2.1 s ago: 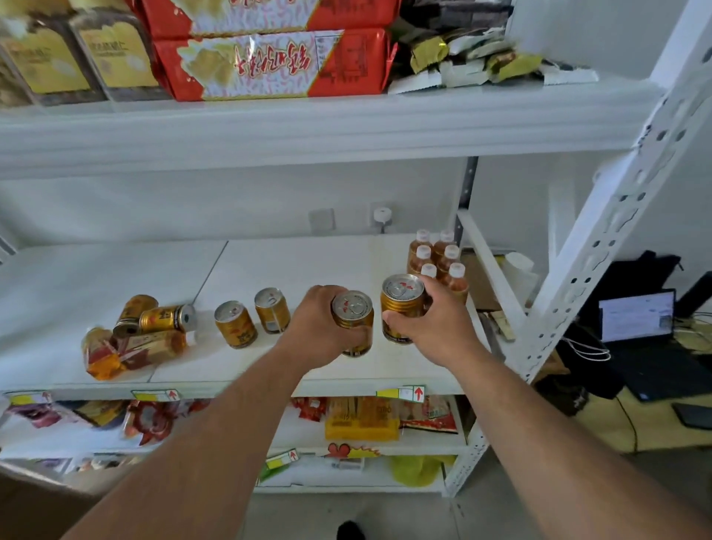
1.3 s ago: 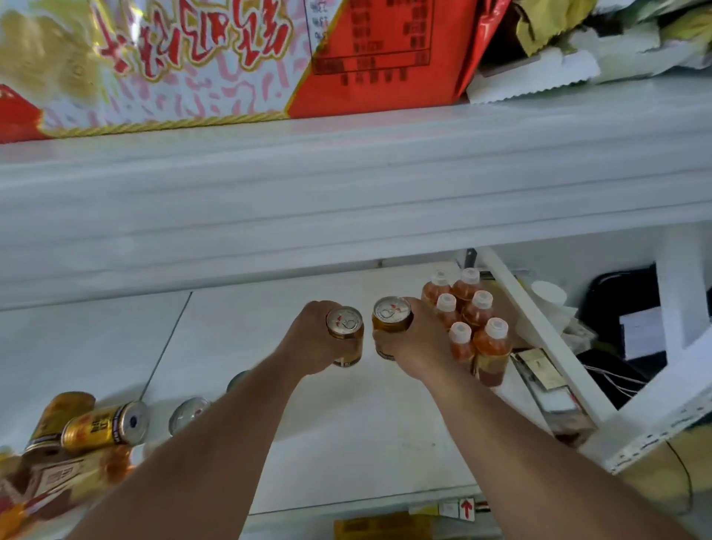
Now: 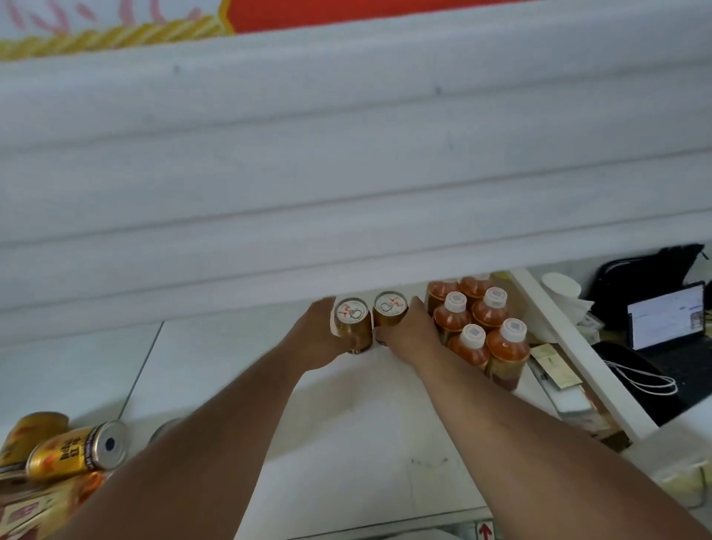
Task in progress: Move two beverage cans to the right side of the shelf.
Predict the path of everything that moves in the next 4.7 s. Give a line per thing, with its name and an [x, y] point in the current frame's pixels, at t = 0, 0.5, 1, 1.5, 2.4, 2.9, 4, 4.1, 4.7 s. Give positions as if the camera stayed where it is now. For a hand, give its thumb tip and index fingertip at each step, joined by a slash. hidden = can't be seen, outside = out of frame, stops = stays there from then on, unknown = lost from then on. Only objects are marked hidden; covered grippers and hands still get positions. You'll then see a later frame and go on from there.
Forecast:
gold beverage can: [165, 430] [165, 430] [165, 430] [165, 430] [165, 430] [165, 430] [182, 444] [182, 443] [167, 473]
gold beverage can: [240, 410] [240, 410] [240, 410] [240, 410] [240, 410] [240, 410] [244, 411] [243, 411] [238, 434]
left hand: [354, 342]/[340, 302] [341, 392]/[323, 336] outside/[283, 482] outside outside outside/[90, 491] [187, 476]/[171, 431] [185, 477]/[171, 431] [166, 517]/[152, 458]
right hand: [374, 334]/[409, 305] [345, 405]/[368, 360] [355, 531]/[365, 442] outside outside outside/[244, 463] [209, 444]/[246, 390] [207, 444]/[243, 394] [200, 470]/[231, 413]

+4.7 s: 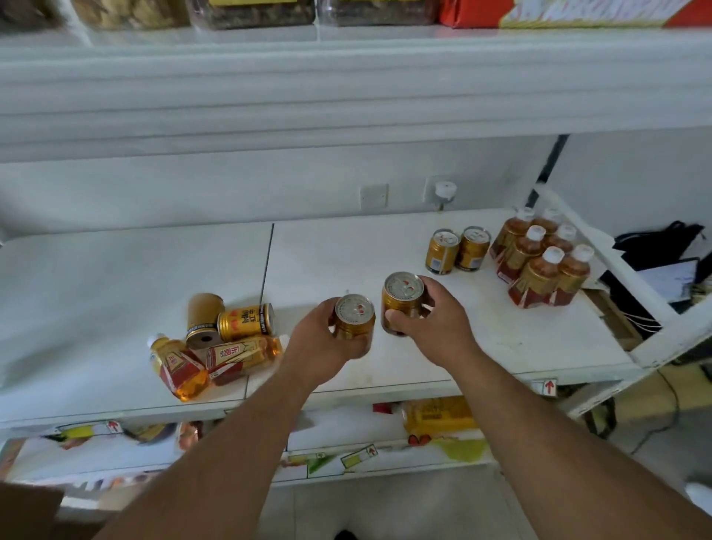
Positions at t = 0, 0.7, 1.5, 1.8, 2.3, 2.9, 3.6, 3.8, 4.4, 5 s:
gold beverage can: [354, 322] [419, 403] [522, 468] [572, 429] [515, 340] [459, 282] [451, 272] stops
gold beverage can: [402, 301] [492, 373] [610, 453] [638, 403] [567, 320] [494, 272] [483, 268] stops
left hand: [369, 341]/[356, 305] [448, 439]/[426, 380] [573, 524]/[534, 446] [632, 471]/[590, 405] [555, 360]/[520, 315] [480, 294]/[464, 264] [473, 284]/[454, 259] [471, 282]/[454, 258] [458, 291]/[427, 260] [471, 343]/[428, 302]
right hand: [388, 315]/[408, 281] [487, 396]/[508, 339] [611, 494]/[627, 420] [651, 434]/[653, 368] [573, 336]/[578, 290] [490, 281]/[498, 256] [477, 279]/[486, 255] [480, 278]/[489, 253] [485, 293]/[490, 279] [484, 339]/[475, 294]

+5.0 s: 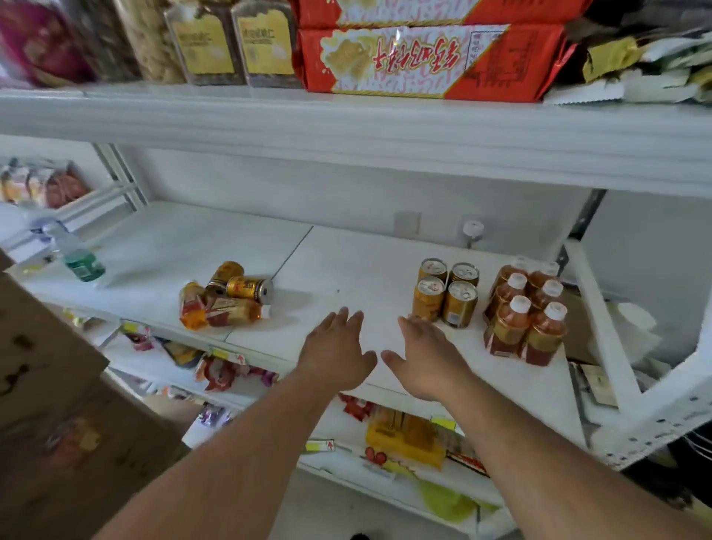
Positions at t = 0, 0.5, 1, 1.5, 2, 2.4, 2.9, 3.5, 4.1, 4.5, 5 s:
gold beverage can: [224, 278] [224, 278] [224, 278] [224, 278] [224, 278] [224, 282] [227, 284] [225, 245] [227, 240] [219, 276] [166, 345]
gold beverage can: [248, 288] [248, 288] [248, 288] [248, 288] [248, 288] [244, 290] [252, 294] [264, 256] [271, 264] [275, 301] [230, 392]
left hand: [374, 347]/[356, 305] [286, 398]/[269, 345] [156, 425]/[163, 382] [174, 343]/[166, 307] [196, 276]/[191, 261] [215, 265]/[206, 271] [229, 269]/[216, 274] [223, 236]/[218, 235] [221, 234]/[226, 221] [217, 274]/[220, 250] [159, 348]/[172, 312]
right hand: [383, 346]/[403, 311] [301, 395]/[327, 348] [177, 413]/[220, 361] [195, 335]/[223, 311] [223, 284]/[247, 267] [229, 279]/[249, 260] [233, 290]/[256, 275] [242, 253]/[264, 252] [248, 266]/[274, 253] [250, 307]/[283, 285] [191, 402]/[241, 372]

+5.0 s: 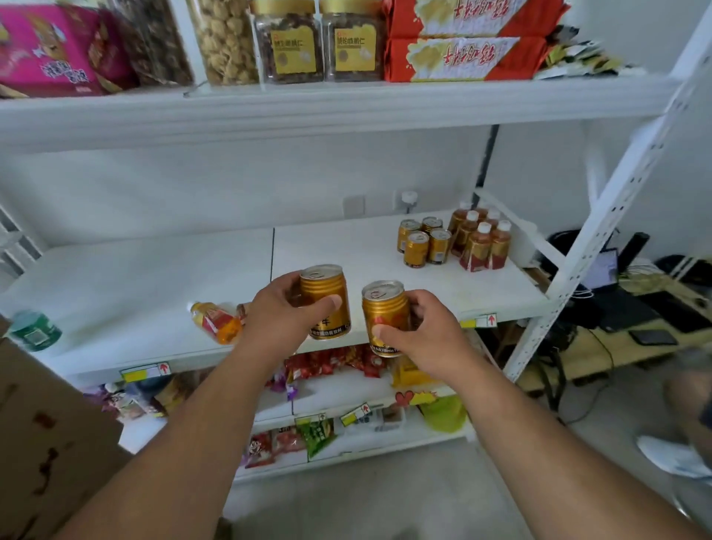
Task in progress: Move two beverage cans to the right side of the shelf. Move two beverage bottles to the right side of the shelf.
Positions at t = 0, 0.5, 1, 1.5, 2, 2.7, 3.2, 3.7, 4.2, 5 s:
gold beverage can: [325, 302] [398, 324] [477, 301] [445, 261] [429, 257] [424, 262] stops
gold beverage can: [386, 318] [462, 343] [535, 313] [487, 266] [460, 258] [449, 260] stops
left hand: [336, 297]/[318, 274] [422, 322]/[394, 292] [509, 295]/[477, 271] [463, 256]/[441, 238] [442, 260]/[428, 241] [437, 267]/[418, 249] [433, 274]/[415, 253] [425, 281]/[402, 264] [440, 305]/[407, 286] [360, 398]/[322, 369]
right hand: [374, 329]/[393, 298] [453, 357]/[470, 320] [534, 323]/[543, 293] [481, 272]/[491, 250] [455, 263]/[464, 247] [444, 266]/[453, 250] [445, 268]/[453, 252] [446, 275]/[452, 263] [452, 297]/[445, 272] [381, 396]/[375, 350]

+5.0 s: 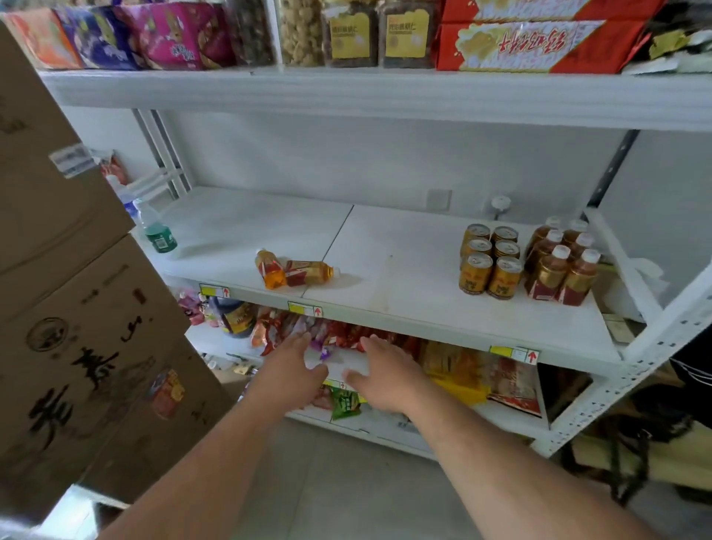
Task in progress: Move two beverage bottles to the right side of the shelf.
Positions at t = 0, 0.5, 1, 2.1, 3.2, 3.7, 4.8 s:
amber tea bottle with white cap: [269, 268] [269, 268] [269, 268] [271, 268] [285, 238] [307, 255] [383, 379]
amber tea bottle with white cap: [308, 273] [308, 273] [308, 273] [302, 265] [321, 222] [348, 239] [454, 389]
left hand: [326, 363]/[310, 328] [287, 349]/[275, 319] [291, 298]/[274, 279] [272, 253]/[259, 269] [284, 232]/[281, 223] [311, 254]/[306, 237] [391, 404]/[389, 357]
right hand: [342, 368]/[363, 331] [297, 354]/[325, 325] [308, 298]/[334, 287] [303, 253]/[308, 264] [309, 216]/[326, 212] [332, 234]/[351, 227] [426, 383]/[452, 368]

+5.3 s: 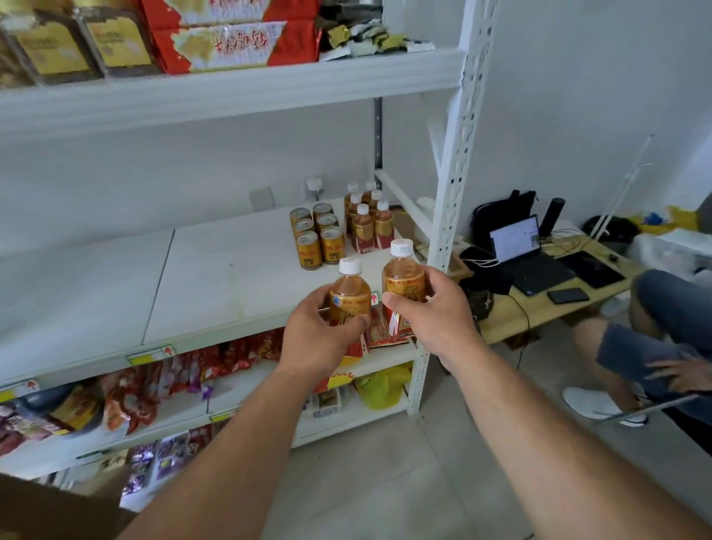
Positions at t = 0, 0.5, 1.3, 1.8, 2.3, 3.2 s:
amber tea bottle with white cap: [350, 306] [356, 253] [370, 237] stops
amber tea bottle with white cap: [403, 289] [398, 239] [395, 231] stops
left hand: [369, 316]/[350, 286] [369, 259]/[353, 235] [382, 245]/[363, 230] [382, 243]/[360, 228] [379, 246]/[359, 231] [370, 255]/[352, 238]
right hand: [384, 294]/[398, 272] [384, 241]/[395, 227] [386, 237]/[394, 220] [380, 239]/[391, 223] stops

